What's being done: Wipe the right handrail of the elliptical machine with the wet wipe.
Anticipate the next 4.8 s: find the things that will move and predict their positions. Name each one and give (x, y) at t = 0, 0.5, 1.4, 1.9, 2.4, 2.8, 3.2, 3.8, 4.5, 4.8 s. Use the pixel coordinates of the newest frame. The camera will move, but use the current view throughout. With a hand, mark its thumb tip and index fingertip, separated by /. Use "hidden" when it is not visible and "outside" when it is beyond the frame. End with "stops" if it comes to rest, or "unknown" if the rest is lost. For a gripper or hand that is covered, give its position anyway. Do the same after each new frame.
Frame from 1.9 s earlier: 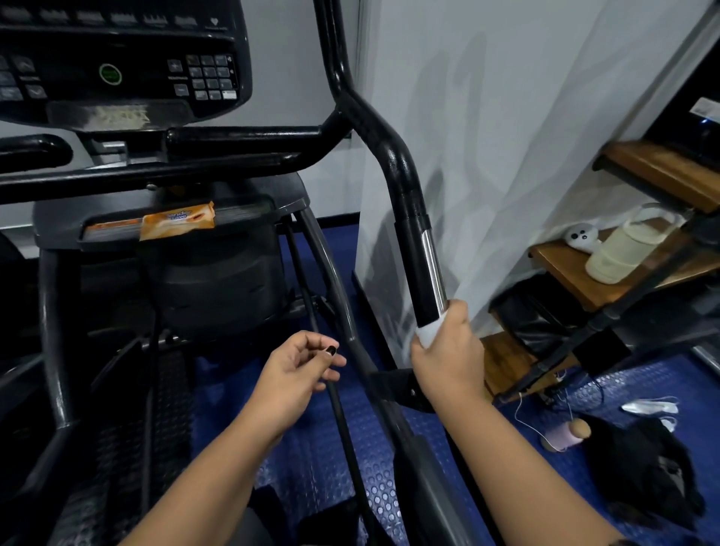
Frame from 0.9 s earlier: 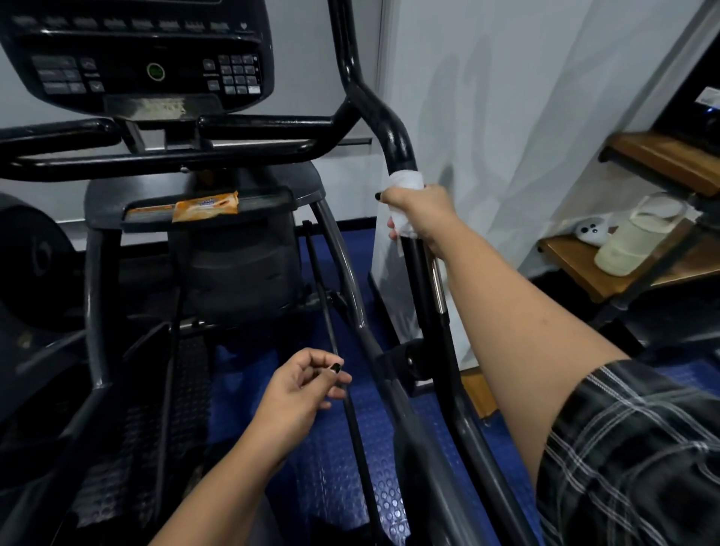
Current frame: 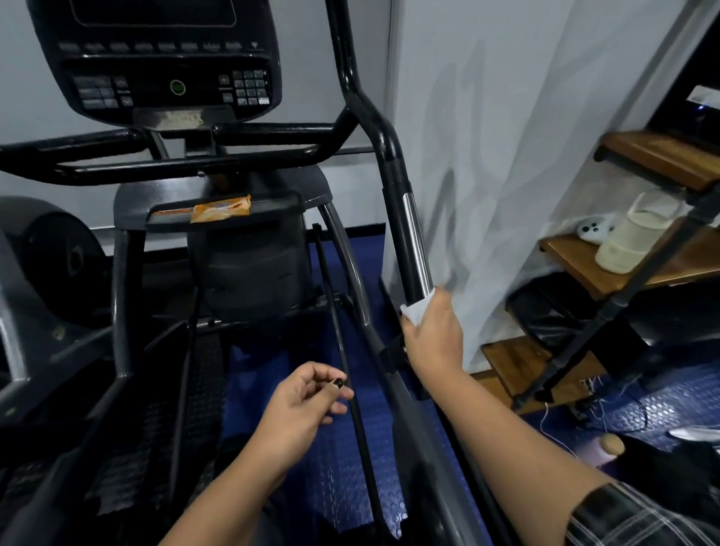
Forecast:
white wet wipe: (416, 310) (393, 229) (386, 153) (389, 191) (387, 153) (376, 134) (380, 144) (392, 173) (375, 131) (370, 123)
left hand: (335, 384)/(343, 379) (340, 351)/(348, 349) (317, 296)/(325, 295) (317, 302)/(323, 300) (318, 309)/(325, 307) (310, 313)/(318, 310) (306, 315)/(314, 311) (301, 294)/(309, 291) (283, 208)/(290, 204) (279, 166)/(284, 162)
right hand: (403, 315)/(428, 294) (396, 240)/(419, 190) (352, 154)/(391, 162) (347, 209)/(412, 174) (386, 167)/(407, 148) (354, 129)/(374, 142) (360, 138)/(372, 166) (382, 186)/(405, 173) (391, 144)/(393, 126) (383, 136)/(386, 122)

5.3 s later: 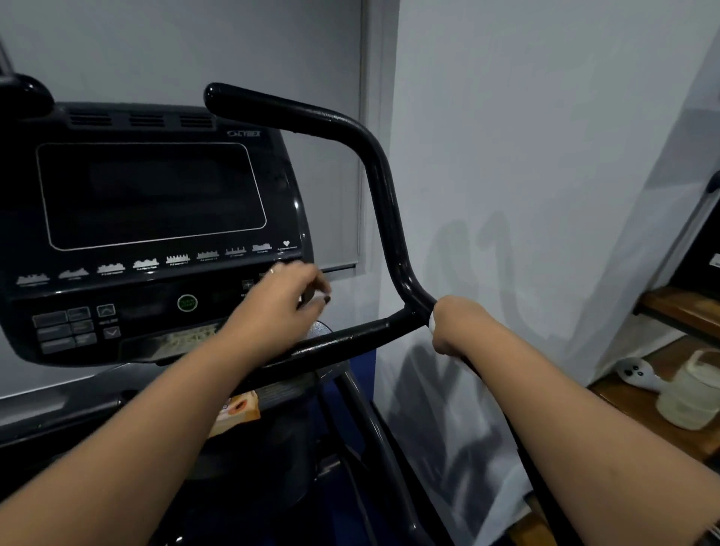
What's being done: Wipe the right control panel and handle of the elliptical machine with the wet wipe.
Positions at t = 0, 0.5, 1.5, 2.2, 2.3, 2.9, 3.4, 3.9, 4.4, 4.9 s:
white wet wipe: (432, 322) (425, 315) (494, 370) (502, 378) (482, 358) (458, 340) (439, 327) (482, 356) (508, 356) (414, 303)
left hand: (325, 297)/(330, 292) (299, 270)/(288, 218) (297, 278)/(293, 224) stops
right hand: (450, 337)/(445, 336) (408, 323)/(420, 333) (505, 390)/(511, 372) (492, 398)/(515, 360) (484, 378)/(492, 354) (430, 315)/(430, 290) (428, 333)/(437, 352) (466, 377)/(479, 324) (510, 425)/(508, 351) (406, 311)/(424, 255)

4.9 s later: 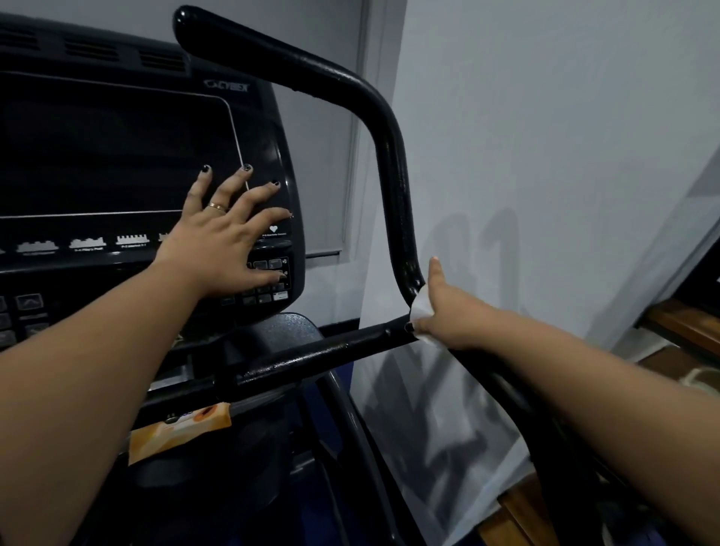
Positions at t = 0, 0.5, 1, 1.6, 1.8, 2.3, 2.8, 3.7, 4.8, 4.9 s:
white wet wipe: (421, 308) (417, 295) (409, 287) (394, 214) (399, 241) (413, 291) (397, 226) (355, 90) (402, 278) (403, 279)
left hand: (283, 275)/(284, 209) (284, 272)/(284, 207) (285, 271)/(284, 207) (283, 271)/(284, 207) (282, 271)/(283, 208) (285, 271)/(286, 206) (284, 271)/(286, 208) (284, 274)/(284, 214) (288, 267)/(284, 214) (268, 240)/(261, 205)
right hand: (412, 318)/(435, 254) (386, 301)/(400, 303) (385, 291)/(391, 289) (367, 190)/(378, 196) (374, 213)/(386, 242) (389, 306)/(402, 305) (379, 217)/(389, 212) (326, 107)/(359, 89) (403, 293)/(421, 287) (403, 293)/(424, 284)

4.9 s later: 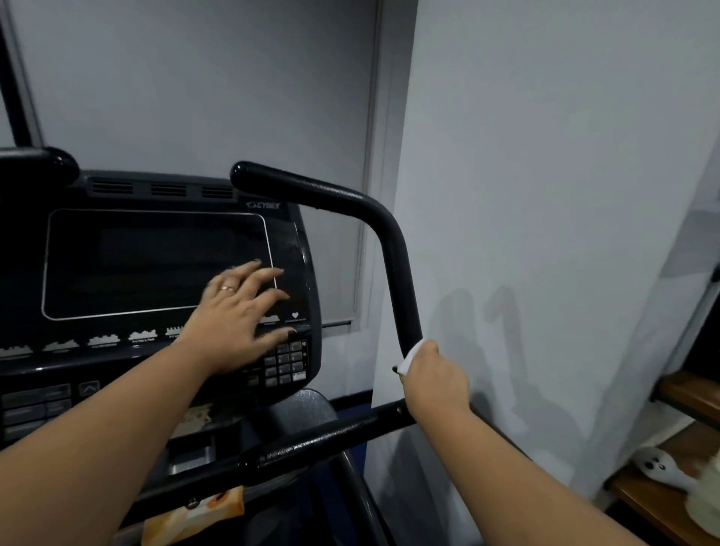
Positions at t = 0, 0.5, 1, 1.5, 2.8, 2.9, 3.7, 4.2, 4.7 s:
white wet wipe: (411, 357) (399, 279) (324, 198) (228, 167) (265, 146) (235, 185) (317, 194) (383, 227) (274, 167)
left hand: (291, 328)/(285, 296) (217, 321)/(203, 270) (222, 325)/(205, 273) stops
right hand: (412, 371)/(431, 362) (380, 278)/(402, 270) (308, 215)/(332, 193) (205, 156)/(250, 173) (260, 137)/(266, 157) (241, 135)/(241, 161) (316, 211)/(329, 193) (379, 206)/(391, 231) (267, 137)/(294, 190)

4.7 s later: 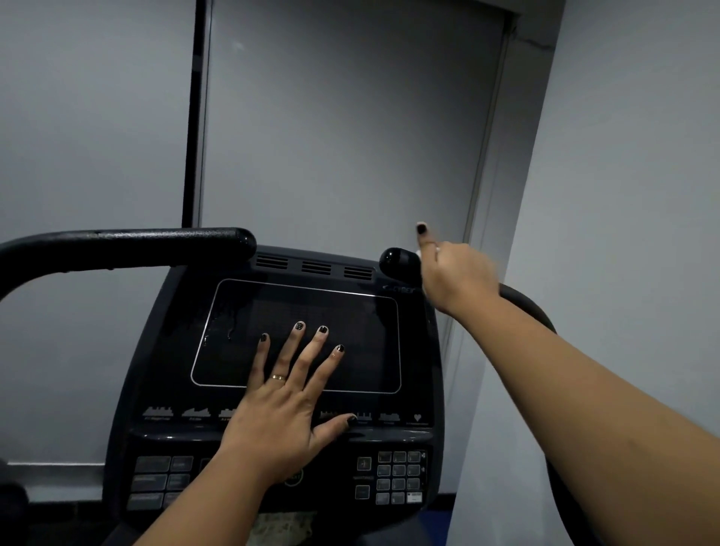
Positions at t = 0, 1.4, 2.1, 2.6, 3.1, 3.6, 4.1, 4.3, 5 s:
white wet wipe: (421, 254) (530, 323) (583, 534) outside outside outside outside outside outside
right hand: (421, 225)/(436, 278) (524, 332)/(543, 329) outside outside/(598, 544) outside outside (478, 542)/outside (436, 541)/outside outside

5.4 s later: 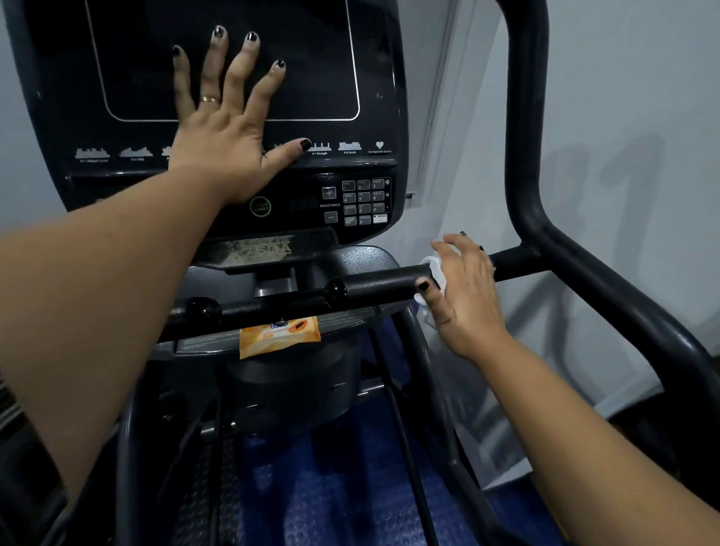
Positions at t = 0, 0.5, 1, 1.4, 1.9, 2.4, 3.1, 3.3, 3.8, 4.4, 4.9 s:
white wet wipe: (432, 284) (428, 288) (440, 287) (431, 280) (403, 285) (343, 293) (434, 279) (391, 284) (317, 303) (314, 298) (311, 295)
right hand: (417, 273)/(428, 247) (434, 316)/(430, 267) (447, 345)/(425, 247) (442, 302)/(430, 285) (419, 317)/(403, 299) (364, 301)/(351, 286) (437, 289)/(431, 282) (393, 296)/(392, 289) (295, 292)/(326, 294) (412, 243)/(428, 273) (313, 266)/(330, 294)

